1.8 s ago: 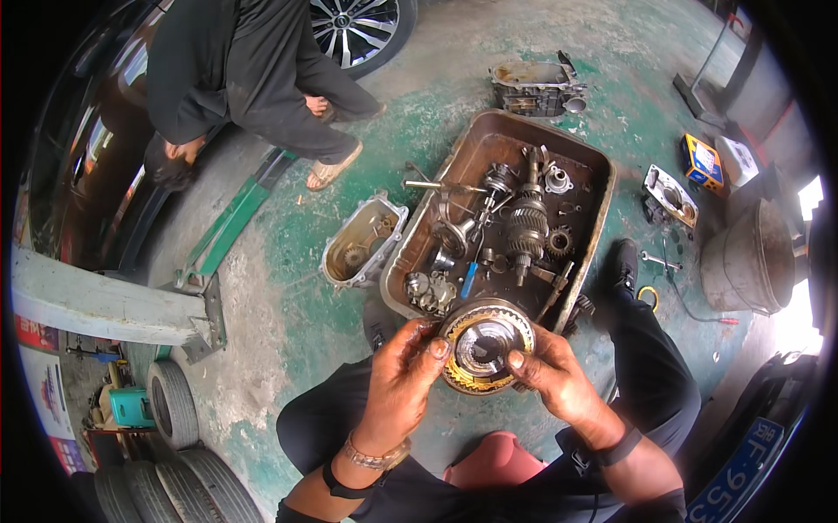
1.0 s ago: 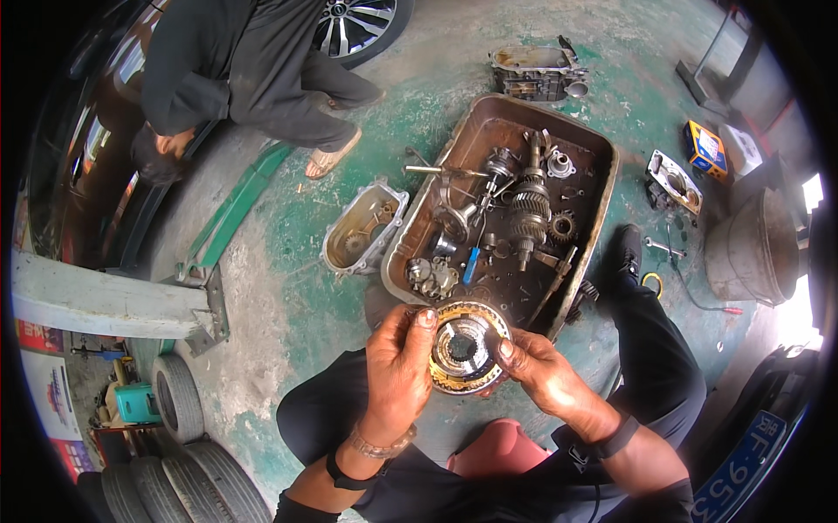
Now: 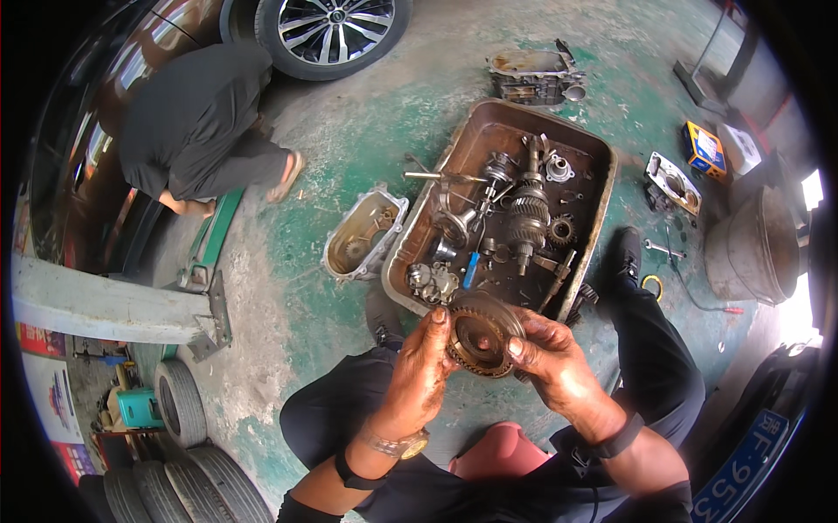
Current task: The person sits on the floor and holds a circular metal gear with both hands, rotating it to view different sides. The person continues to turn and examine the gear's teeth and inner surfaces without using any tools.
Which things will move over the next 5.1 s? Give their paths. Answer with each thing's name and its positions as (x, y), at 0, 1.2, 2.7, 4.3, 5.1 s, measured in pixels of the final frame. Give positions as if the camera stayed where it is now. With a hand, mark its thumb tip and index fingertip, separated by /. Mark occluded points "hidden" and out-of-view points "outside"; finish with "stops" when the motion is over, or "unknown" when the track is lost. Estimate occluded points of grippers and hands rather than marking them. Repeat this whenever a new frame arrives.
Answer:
circular steel gear with brass toothed ring: (483, 335) (457, 353) (478, 346) (544, 310) (516, 309)
left hand: (435, 312)/(475, 313) (386, 318)/(458, 310) (447, 315)/(478, 301) (325, 322)/(367, 305) (286, 328)/(330, 322)
right hand: (508, 344)/(487, 312) (471, 394)/(469, 358) (460, 400)/(483, 319) (555, 285)/(538, 285) (510, 331)/(520, 291)

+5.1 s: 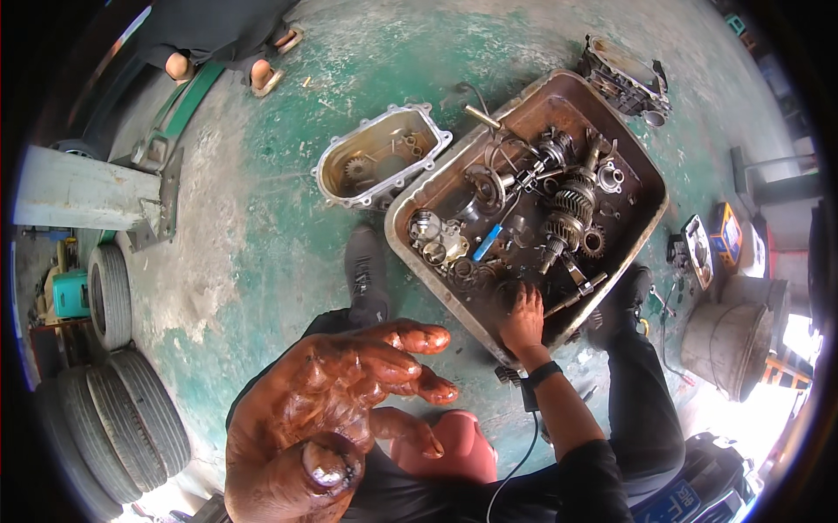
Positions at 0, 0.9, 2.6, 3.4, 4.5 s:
circular steel gear with brass toothed ring: (512, 298) (540, 280) (545, 379) (548, 390) (552, 385)
left hand: (314, 376)/(397, 356) (426, 309)/(453, 289) (545, 351)/(543, 337) (544, 349)/(548, 335) (538, 353)/(552, 337)
right hand: (496, 318)/(523, 281) (569, 280)/(543, 265) (553, 388)/(558, 344) (572, 393)/(566, 363) (554, 378)/(559, 337)

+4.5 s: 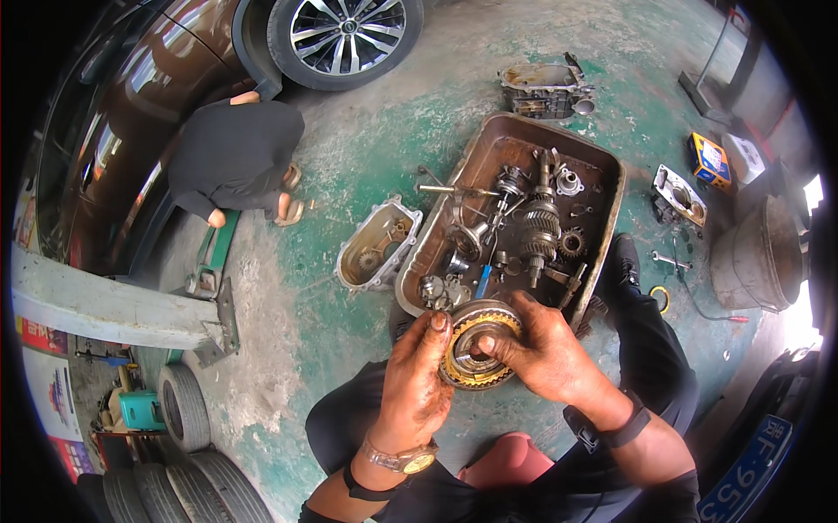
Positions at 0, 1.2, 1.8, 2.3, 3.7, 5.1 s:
circular steel gear with brass toothed ring: (479, 345) (483, 350) (492, 343) (494, 326) (452, 335) (464, 351)
left hand: (434, 316)/(462, 311) (460, 327)/(477, 321) (438, 316)/(475, 311) (462, 334)/(465, 318) (366, 314)/(454, 283) (378, 319)/(463, 308)
right hand: (480, 340)/(486, 315) (498, 320)/(493, 323) (516, 299)/(496, 308) (523, 289)/(506, 306) (525, 318)/(526, 302) (476, 355)/(474, 307)

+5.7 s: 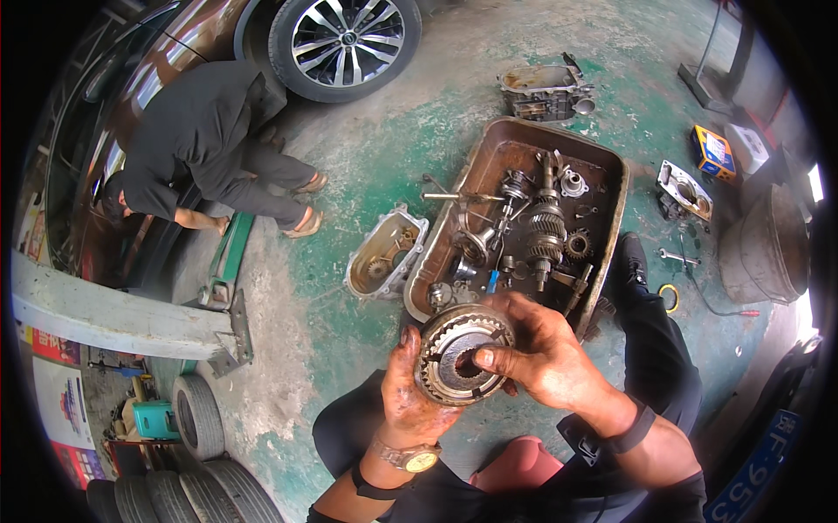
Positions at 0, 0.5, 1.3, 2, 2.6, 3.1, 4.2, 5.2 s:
left hand: (386, 329)/(463, 315) (384, 331)/(459, 315) (400, 341)/(477, 307) (428, 335)/(487, 310) (424, 327)/(483, 305) (436, 331)/(490, 320) (435, 329)/(493, 311) (443, 330)/(489, 313)
right hand: (474, 359)/(475, 314) (476, 364)/(484, 310) (474, 405)/(464, 369) (463, 412)/(465, 394) (460, 401)/(466, 395) (458, 388)/(471, 393) (468, 370)/(459, 391) (470, 359)/(466, 388)

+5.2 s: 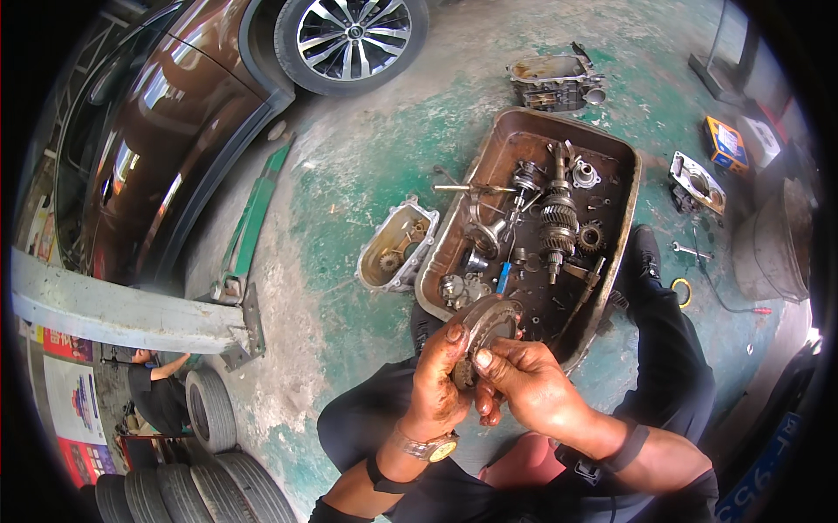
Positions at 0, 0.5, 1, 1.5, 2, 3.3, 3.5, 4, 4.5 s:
left hand: (450, 323)/(499, 306) (451, 320)/(494, 300) (453, 321)/(495, 295) (433, 327)/(487, 293) (454, 356)/(475, 292) (461, 319)/(497, 310) (461, 320)/(497, 311) (466, 313)/(496, 316) (480, 331)/(491, 295)
right hand: (478, 353)/(473, 382) (481, 351)/(474, 384) (479, 353)/(474, 383) (501, 340)/(501, 378) (490, 358)/(482, 386) (484, 367)/(473, 359) (490, 361)/(475, 362) (496, 365)/(479, 355) (511, 345)/(484, 340)

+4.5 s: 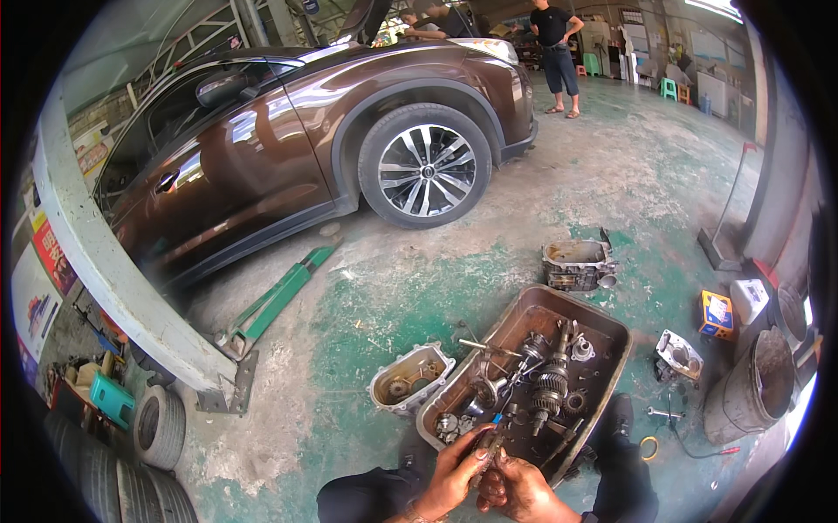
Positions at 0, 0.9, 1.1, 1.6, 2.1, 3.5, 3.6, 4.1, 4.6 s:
circular steel gear with brass toothed ring: (487, 454) (496, 453) (489, 461) (473, 466) (483, 463) (475, 466) (467, 467) (492, 446) (473, 464)
left hand: (480, 451)/(492, 430) (483, 450)/(500, 427) (472, 440)/(501, 435) (464, 444)/(485, 436) (475, 442)/(495, 432) (454, 446)/(473, 435) (450, 433)/(469, 435) (488, 457)/(498, 432) (460, 432)/(487, 441)
right hand: (499, 466)/(478, 461) (501, 455)/(493, 478) (484, 479)/(479, 474) (470, 486)/(467, 476) (492, 467)/(471, 462) (470, 476)/(471, 495) (471, 476)/(472, 495) (508, 447)/(501, 470) (470, 473)/(477, 493)

